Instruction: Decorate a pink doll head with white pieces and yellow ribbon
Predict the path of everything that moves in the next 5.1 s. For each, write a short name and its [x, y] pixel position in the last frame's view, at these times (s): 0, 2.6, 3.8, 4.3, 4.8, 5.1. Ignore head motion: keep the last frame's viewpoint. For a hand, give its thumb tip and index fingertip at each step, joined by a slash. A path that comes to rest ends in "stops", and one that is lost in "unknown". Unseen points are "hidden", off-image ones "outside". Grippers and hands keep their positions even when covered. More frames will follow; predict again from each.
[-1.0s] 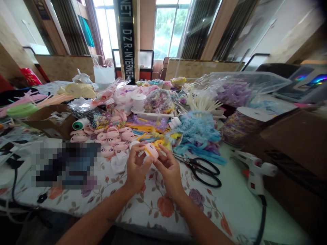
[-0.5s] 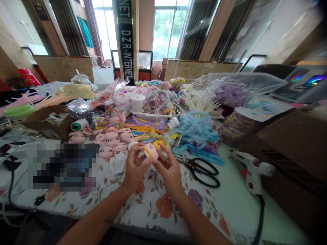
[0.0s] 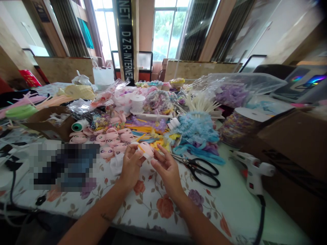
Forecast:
pink doll head with white base: [146, 150] [135, 146] stops
white hot glue gun: [254, 169] hidden [154, 172] [155, 172] stops
left hand: [142, 150]/[139, 147] [130, 145]/[126, 146] stops

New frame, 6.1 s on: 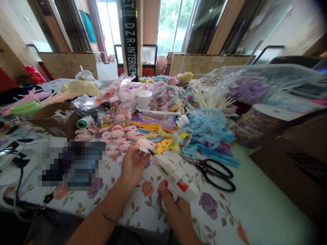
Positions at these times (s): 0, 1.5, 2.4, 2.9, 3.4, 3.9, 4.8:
pink doll head with white base: [146, 146] [140, 143] [149, 148] [153, 151] [135, 141] [127, 134] [149, 147]
white hot glue gun: [175, 178] [174, 178] [288, 177] [287, 178] stops
left hand: [139, 145]/[139, 142] [132, 143]/[135, 138] [142, 146]/[144, 139] [146, 148]/[145, 146] [125, 140]/[128, 133] [118, 137]/[120, 132] [146, 146]/[140, 145]
right hand: [160, 182]/[162, 202] [162, 181]/[159, 181] [264, 175]/[264, 180] unknown

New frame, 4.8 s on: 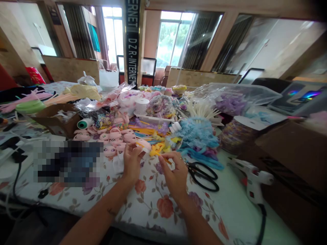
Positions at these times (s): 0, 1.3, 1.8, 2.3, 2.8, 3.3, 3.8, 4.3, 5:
pink doll head with white base: [144, 147] [152, 152] stops
short yellow ribbon strip: [163, 159] [152, 155] stops
left hand: [141, 146]/[136, 145] [152, 154]/[146, 152] [152, 156]/[145, 152] [154, 155]/[147, 153] [154, 155]/[147, 153] [153, 154]/[147, 152] stops
right hand: [163, 156]/[163, 159] [161, 160]/[161, 165] [161, 161]/[161, 165] [161, 161]/[162, 165] [161, 160]/[161, 164] [161, 162]/[161, 162] [162, 161]/[163, 169] [162, 160]/[164, 168] [162, 160]/[163, 154]

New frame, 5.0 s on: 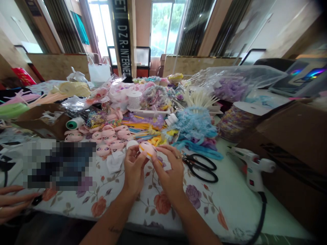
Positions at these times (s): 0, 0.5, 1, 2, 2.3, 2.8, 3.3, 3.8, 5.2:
left hand: [145, 150]/[140, 147] [148, 151]/[143, 148] [149, 152]/[145, 147] stops

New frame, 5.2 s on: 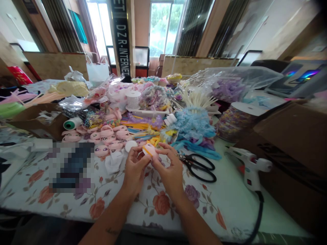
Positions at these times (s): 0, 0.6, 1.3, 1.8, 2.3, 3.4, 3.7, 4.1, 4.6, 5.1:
left hand: [150, 154]/[144, 149] [149, 154]/[145, 149] [149, 155]/[143, 150] [149, 154]/[143, 150] [149, 153]/[144, 148] [146, 152]/[141, 149] [141, 150]/[139, 148] [139, 150]/[138, 149] [139, 149]/[139, 142] [138, 148]/[139, 141]
right hand: [155, 157]/[155, 153] [155, 157]/[155, 153] [154, 157]/[154, 155] [154, 157]/[154, 155] [154, 156]/[155, 153] [151, 156]/[151, 152] [146, 160]/[148, 150] [151, 159]/[151, 162] [150, 156]/[153, 161] [153, 156]/[152, 158]

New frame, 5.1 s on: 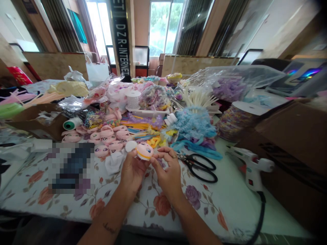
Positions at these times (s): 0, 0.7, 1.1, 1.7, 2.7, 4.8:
left hand: [138, 149]/[139, 141] [139, 149]/[143, 141] [140, 149]/[141, 142] [139, 147]/[140, 142] [138, 148]/[139, 139] [131, 145]/[138, 137]
right hand: [153, 157]/[153, 158] [151, 158]/[152, 146] [152, 157]/[151, 144] stops

